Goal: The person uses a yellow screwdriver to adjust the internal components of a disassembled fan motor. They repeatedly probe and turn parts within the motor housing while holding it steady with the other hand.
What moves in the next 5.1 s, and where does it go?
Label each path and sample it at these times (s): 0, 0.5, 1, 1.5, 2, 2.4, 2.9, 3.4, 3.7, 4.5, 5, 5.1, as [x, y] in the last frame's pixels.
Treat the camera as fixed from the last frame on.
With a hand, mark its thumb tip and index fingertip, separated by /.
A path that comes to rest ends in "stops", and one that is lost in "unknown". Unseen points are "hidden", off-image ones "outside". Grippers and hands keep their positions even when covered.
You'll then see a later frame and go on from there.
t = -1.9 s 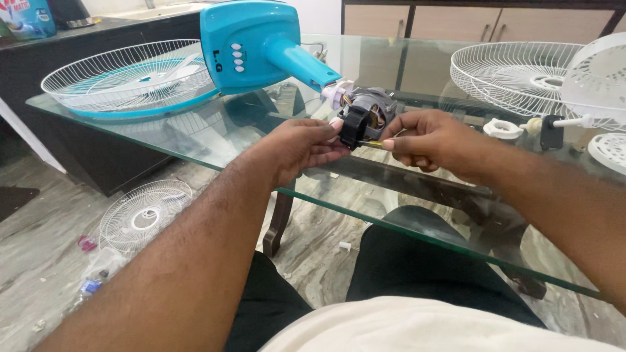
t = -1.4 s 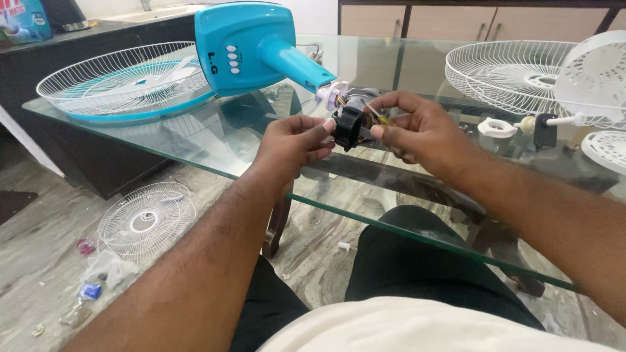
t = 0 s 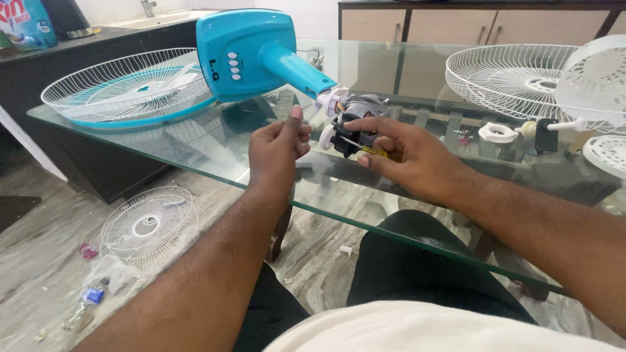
yellow screwdriver: [370, 151] [371, 149] [376, 140] [379, 137] [368, 146] [380, 132] [426, 107] [448, 96] stops
turquoise fan base and stand: [269, 59] [269, 59] [269, 59] [266, 54] [264, 54] [261, 59] [259, 66] [255, 71] [255, 73] [257, 58] [260, 65] [261, 65]
fan motor with black gearbox: [358, 119] [362, 114] [368, 110] [370, 108] [365, 106] [368, 109] [404, 103] [409, 100] stops
left hand: [300, 104]/[312, 125] [295, 107]/[304, 125] [325, 119]/[330, 129] [226, 61]/[197, 46] [222, 50]/[194, 36] [218, 50]/[188, 38] [221, 62]/[184, 48] [220, 63]/[188, 56] [216, 36]/[190, 41] [231, 74]/[207, 57] [239, 133]/[211, 108] [239, 135]/[212, 105]
right hand: [361, 161]/[345, 128] [363, 161]/[348, 128] [368, 152]/[352, 129] [370, 149]/[365, 134] [362, 158]/[355, 140] [370, 142]/[368, 136] [411, 109]/[423, 118] [432, 98]/[450, 97] [432, 95]/[443, 98] [431, 98]/[444, 106] [432, 100]/[448, 99] [433, 101]/[447, 101]

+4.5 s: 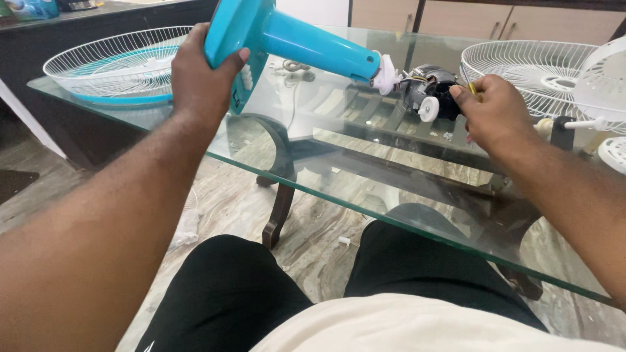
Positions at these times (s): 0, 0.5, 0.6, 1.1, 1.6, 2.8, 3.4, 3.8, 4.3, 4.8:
yellow screwdriver: [472, 88] [474, 91] [475, 91] [481, 87] [418, 110] [428, 98] [409, 109] [405, 106] [404, 101] [398, 114]
turquoise fan base and stand: [274, 37] [277, 44] [278, 44] [286, 38] [289, 41] [307, 45] [346, 57] [288, 30] [266, 32] [315, 73]
fan motor with black gearbox: [430, 90] [431, 93] [432, 93] [438, 88] [456, 77] stops
left hand: [245, 54]/[221, 34] [250, 116]/[222, 89] [250, 119]/[223, 86] [265, 80]/[212, 29] outside [304, 74]/[248, 10] [339, 7]/outside [369, 64]/[375, 29] [348, 85]/[350, 50] [349, 92]/[351, 49]
right hand: [453, 90]/[465, 99] [454, 92]/[470, 92] [455, 93]/[469, 94] [461, 88]/[482, 73] [405, 119]/[405, 115] [421, 110]/[419, 89] [406, 122]/[402, 104] [409, 120]/[405, 111] [416, 108]/[402, 114] [402, 108]/[391, 129]

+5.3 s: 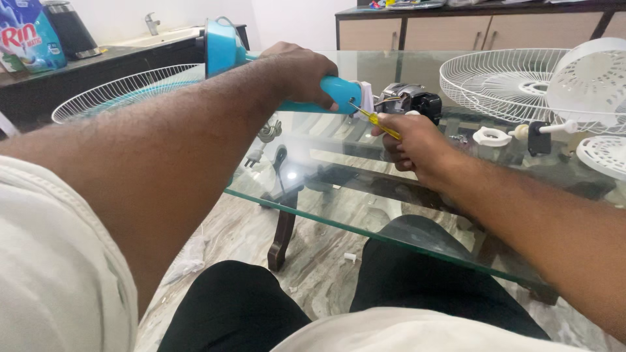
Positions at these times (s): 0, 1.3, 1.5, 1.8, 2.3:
right hand: [385, 119]/[377, 135] [383, 116]/[376, 133] [385, 113]/[375, 131] [404, 88]/[369, 122] [391, 103]/[386, 132]

